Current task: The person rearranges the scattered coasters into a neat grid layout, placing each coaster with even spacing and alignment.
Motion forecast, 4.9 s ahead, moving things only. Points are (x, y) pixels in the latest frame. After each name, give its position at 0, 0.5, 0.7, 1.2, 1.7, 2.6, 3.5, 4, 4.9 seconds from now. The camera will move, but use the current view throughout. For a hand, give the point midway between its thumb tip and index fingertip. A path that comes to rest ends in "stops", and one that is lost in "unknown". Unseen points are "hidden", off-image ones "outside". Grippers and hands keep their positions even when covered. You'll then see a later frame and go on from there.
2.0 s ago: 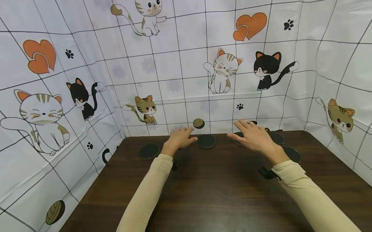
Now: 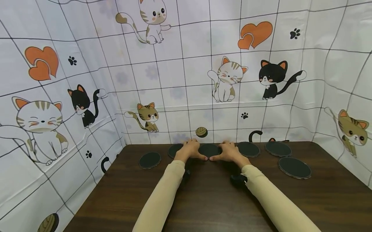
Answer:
dark round coaster: (209, 151) (210, 151) (211, 148) (214, 136) (214, 141) (202, 163) (200, 178) (198, 181) (196, 183)
left hand: (205, 154) (206, 154) (206, 150) (208, 140) (207, 145) (195, 170) (194, 186) (192, 188) (189, 180)
right hand: (216, 152) (218, 153) (219, 150) (222, 138) (222, 143) (211, 164) (207, 180) (205, 184) (204, 176)

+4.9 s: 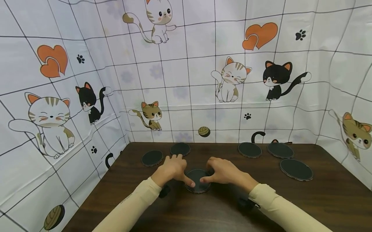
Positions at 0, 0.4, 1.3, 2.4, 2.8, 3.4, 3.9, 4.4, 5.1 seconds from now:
dark round coaster: (180, 150) (180, 150) (180, 150) (177, 149) (178, 148) (197, 140) (216, 147) (224, 161) (224, 176)
left hand: (190, 178) (185, 158) (171, 156) (174, 155) (175, 154) (194, 143) (209, 151) (215, 165) (214, 180)
right hand: (205, 175) (200, 156) (186, 156) (186, 154) (188, 152) (209, 142) (229, 150) (235, 164) (234, 177)

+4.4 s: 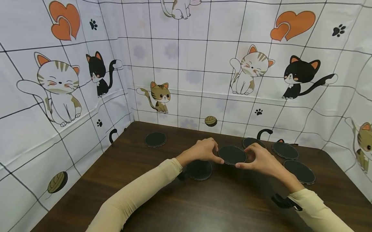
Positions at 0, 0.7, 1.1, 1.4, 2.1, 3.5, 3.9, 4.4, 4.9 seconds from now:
dark round coaster: (232, 155) (229, 169) (228, 171) (227, 172) (227, 174) (230, 176) stops
dark round coaster: (252, 143) (252, 143) (252, 143) (252, 143) (252, 143) (252, 143) (252, 143) (259, 148) (260, 147)
left hand: (221, 157) (218, 172) (217, 172) (216, 172) (216, 172) (246, 150) (250, 151) stops
right hand: (242, 159) (238, 172) (238, 176) (238, 178) (240, 179) (267, 151) (269, 153) (266, 152) (267, 151)

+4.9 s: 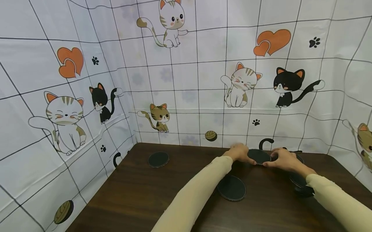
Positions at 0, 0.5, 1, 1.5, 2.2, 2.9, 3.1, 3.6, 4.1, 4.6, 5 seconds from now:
dark round coaster: (259, 157) (262, 155) (262, 163) (258, 174) (261, 181) (262, 185) (262, 186) (262, 187) (262, 187) (266, 190) (266, 190)
left hand: (252, 160) (254, 161) (252, 170) (248, 180) (250, 186) (251, 189) (250, 190) (249, 189) (249, 189) (253, 185) (265, 178)
right hand: (268, 160) (274, 158) (275, 166) (271, 175) (275, 184) (276, 189) (275, 190) (276, 192) (277, 190) (279, 185) (281, 183)

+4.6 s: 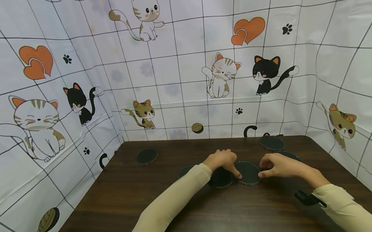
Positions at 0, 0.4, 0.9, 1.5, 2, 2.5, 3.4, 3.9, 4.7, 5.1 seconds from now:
dark round coaster: (290, 157) (290, 157) (290, 157) (290, 157) (290, 157) (290, 161) (292, 159) (280, 156) (262, 166) (253, 177)
left hand: (238, 172) (249, 165) (266, 150) (279, 157) (276, 160) (281, 165) (282, 161) (270, 162) (251, 172) (243, 182)
right hand: (261, 170) (263, 168) (273, 160) (293, 159) (297, 162) (295, 162) (296, 158) (285, 158) (267, 164) (260, 176)

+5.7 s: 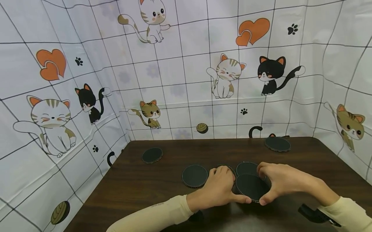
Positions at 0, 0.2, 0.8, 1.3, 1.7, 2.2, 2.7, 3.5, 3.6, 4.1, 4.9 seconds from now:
dark round coaster: (253, 187) (252, 192) (254, 199) (256, 203) (257, 201) (259, 201) stops
left hand: (242, 192) (240, 197) (245, 202) (245, 209) (247, 209) (247, 205) (248, 168) (270, 141) (270, 141) (267, 142) (267, 148)
right hand: (261, 187) (259, 192) (264, 206) (268, 208) (270, 207) (271, 205) (273, 175) (280, 158) (280, 157) (282, 152) (285, 152)

